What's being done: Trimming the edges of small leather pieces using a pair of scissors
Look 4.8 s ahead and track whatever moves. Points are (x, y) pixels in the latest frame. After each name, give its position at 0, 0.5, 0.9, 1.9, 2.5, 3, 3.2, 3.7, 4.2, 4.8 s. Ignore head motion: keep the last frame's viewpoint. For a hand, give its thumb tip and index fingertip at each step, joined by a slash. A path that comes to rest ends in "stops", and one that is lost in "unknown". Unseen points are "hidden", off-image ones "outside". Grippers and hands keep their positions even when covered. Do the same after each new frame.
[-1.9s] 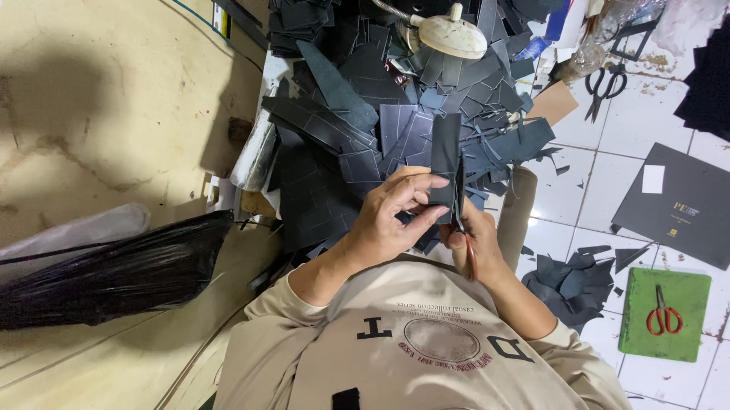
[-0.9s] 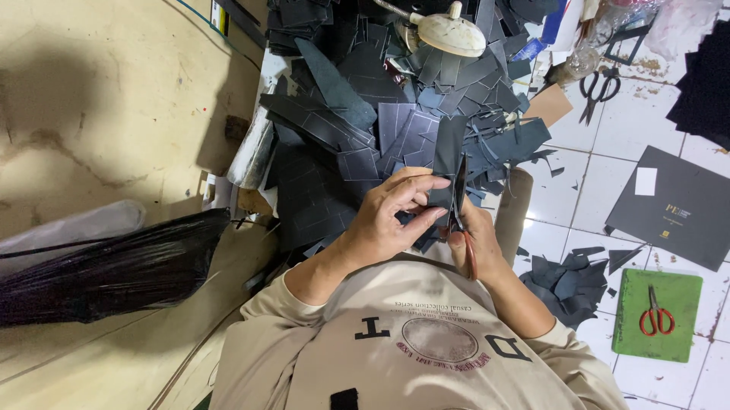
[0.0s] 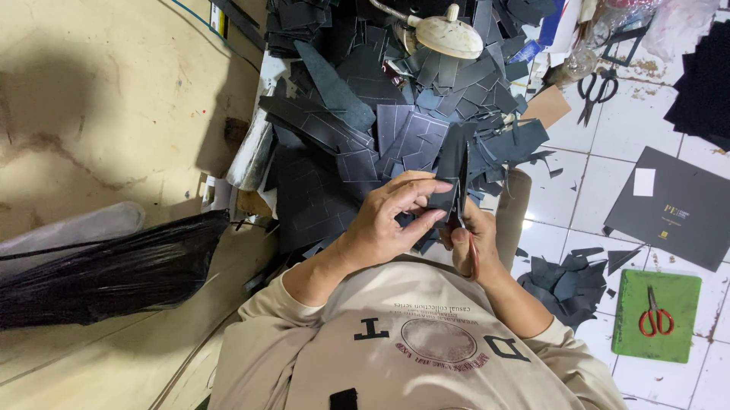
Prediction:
large scissors with reddish-brown handles: (462, 216) (451, 217) (451, 219) (454, 218) (469, 203) (471, 189) (470, 190) (447, 222) (448, 220) (450, 214)
small dark rectangular leather piece: (447, 188) (421, 189) (423, 190) (428, 199) (427, 206) (424, 179) (426, 173) (422, 162) stops
left hand: (441, 211)/(450, 185) (398, 197)/(423, 189) (396, 196)/(422, 193) (404, 204)/(431, 202) (405, 210)/(431, 201) (428, 196)/(385, 132) (425, 192)/(420, 161) (423, 186)/(418, 158) (427, 186)/(423, 161) (430, 187)/(426, 161)
right hand: (458, 232)/(439, 226) (457, 243)/(428, 215) (454, 242)/(429, 217) (452, 239)/(434, 223) (452, 208)/(444, 206) (449, 188)/(445, 196) (452, 189)/(444, 195) (442, 242)/(422, 213) (443, 240)/(425, 214) (447, 241)/(430, 218)

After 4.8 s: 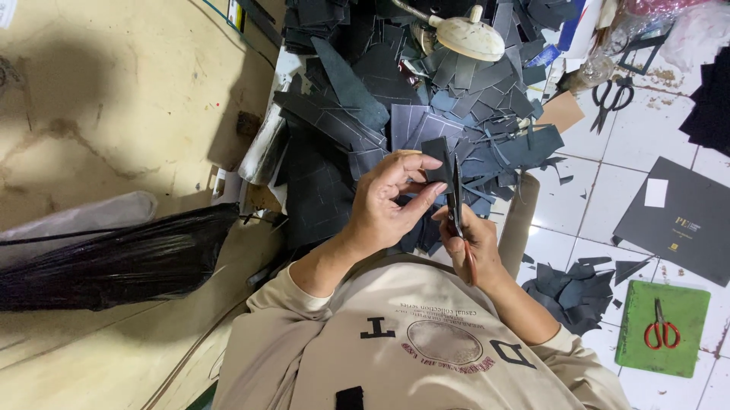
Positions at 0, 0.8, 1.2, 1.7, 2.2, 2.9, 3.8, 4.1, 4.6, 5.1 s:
large scissors with reddish-brown handles: (456, 215) (463, 208) (475, 204) (460, 214) (463, 215) (462, 215) (464, 214) (469, 212) (468, 215) (472, 202)
small dark rectangular leather piece: (437, 163) (443, 170) (438, 173) (444, 179) (451, 189) (449, 190) (452, 191) (457, 197) (456, 197) (448, 194)
left hand: (438, 187)/(436, 161) (441, 193)/(441, 168) (434, 190)/(430, 150) (438, 187)/(440, 161) (443, 199)/(450, 175) (442, 199)/(449, 177) (445, 198)/(452, 177) (450, 203)/(457, 182) (449, 202)/(456, 181) (443, 201)/(449, 167)
right hand: (453, 242)/(436, 218) (457, 228)/(442, 212) (476, 222)/(447, 208) (457, 232)/(433, 214) (453, 235)/(443, 223) (458, 244)/(442, 229) (457, 243)/(438, 220) (465, 237)/(446, 230) (461, 231)/(449, 233) (468, 216)/(448, 215)

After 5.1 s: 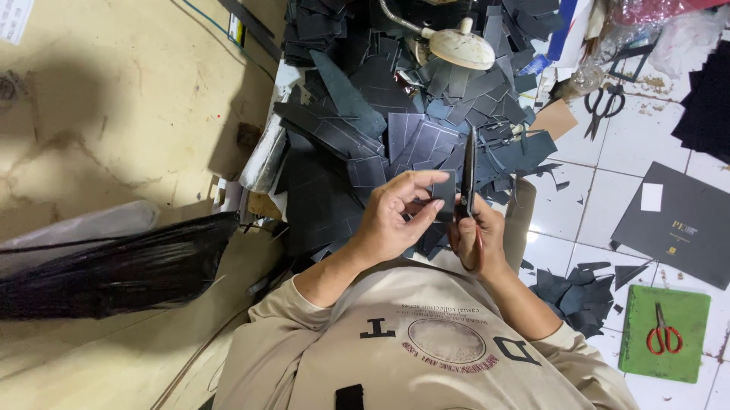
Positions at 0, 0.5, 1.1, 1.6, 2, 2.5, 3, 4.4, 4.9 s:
large scissors with reddish-brown handles: (468, 204) (487, 203) (492, 207) (492, 207) (492, 210) (491, 209) (489, 211) (488, 190) (512, 184)
small dark rectangular leather piece: (444, 196) (432, 174) (404, 146) outside hidden hidden hidden hidden hidden
tapered dark leather piece with marked outline: hidden hidden (404, 226) (404, 226) (404, 226) (404, 226) hidden (443, 196) (442, 171)
left hand: (439, 203)/(444, 170) (421, 186)/(414, 136) (396, 158)/(388, 120) (337, 11)/outside (394, 143)/(383, 149) (392, 175)/(392, 165) (415, 220)/(403, 185) (435, 177)/(443, 176) (424, 182)/(378, 133)
right hand: (464, 217)/(445, 217) (502, 212)/(465, 200) (499, 217)/(471, 202) (493, 217)/(471, 201) (495, 220)/(471, 204) (485, 216)/(467, 203) (479, 213)/(466, 203) (460, 193)/(463, 181) (492, 179)/(490, 182)

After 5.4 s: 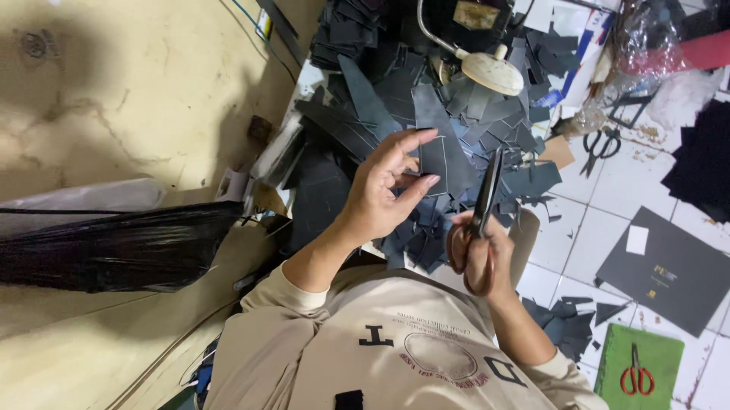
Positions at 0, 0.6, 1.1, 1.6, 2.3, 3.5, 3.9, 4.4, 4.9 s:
large scissors with reddish-brown handles: (478, 225) (456, 236) (456, 235) (458, 233) (464, 230) stops
tapered dark leather piece with marked outline: (439, 150) (452, 160) (451, 159) (453, 159) (454, 166) (458, 173) (460, 182) (457, 187) (457, 187)
left hand: (435, 179)/(432, 131) (446, 187)/(444, 142) (447, 188)/(445, 146) (449, 186)/(444, 144) (452, 198)/(452, 158) (455, 203)/(461, 167) (454, 210)/(462, 174) (453, 213)/(460, 179) (427, 194)/(445, 192)
right hand: (480, 231)/(451, 221) (447, 261)/(432, 219) (450, 260)/(432, 219) (456, 258)/(435, 225) (459, 255)/(439, 234) (460, 253)/(443, 240) (460, 255)/(447, 245) (460, 253)/(446, 247) (476, 256)/(441, 232)

